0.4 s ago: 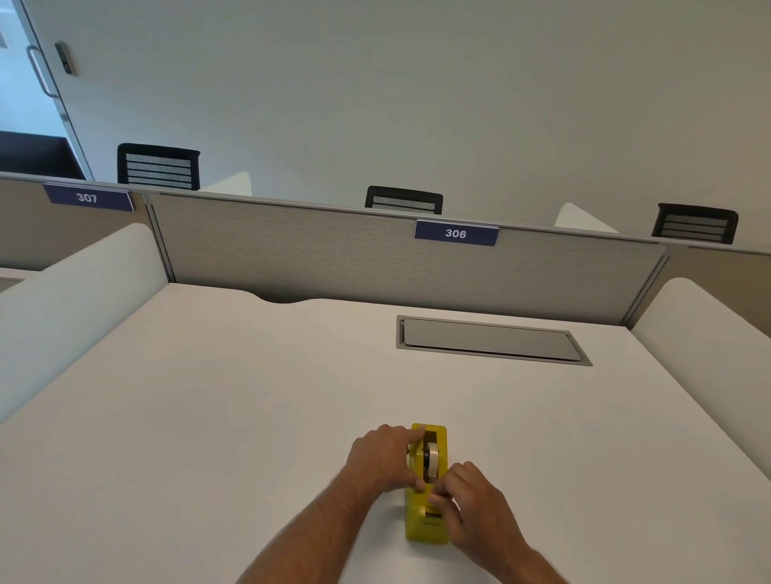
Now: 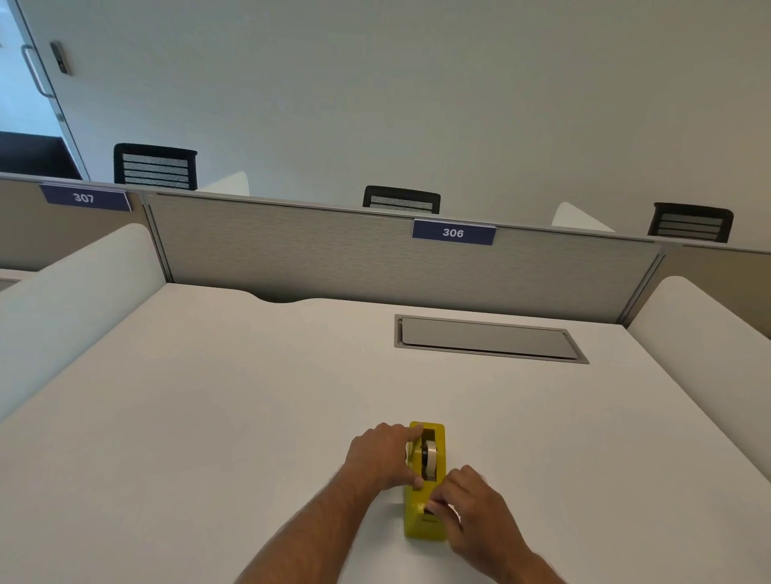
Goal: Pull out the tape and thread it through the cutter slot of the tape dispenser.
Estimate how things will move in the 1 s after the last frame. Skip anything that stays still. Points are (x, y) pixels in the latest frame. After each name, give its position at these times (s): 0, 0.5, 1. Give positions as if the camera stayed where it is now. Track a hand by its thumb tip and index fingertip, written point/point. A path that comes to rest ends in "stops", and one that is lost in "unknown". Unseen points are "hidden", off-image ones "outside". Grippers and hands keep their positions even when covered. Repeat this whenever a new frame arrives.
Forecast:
right hand: (429, 512)/(433, 509) (426, 528)/(432, 518) (429, 538)/(435, 525)

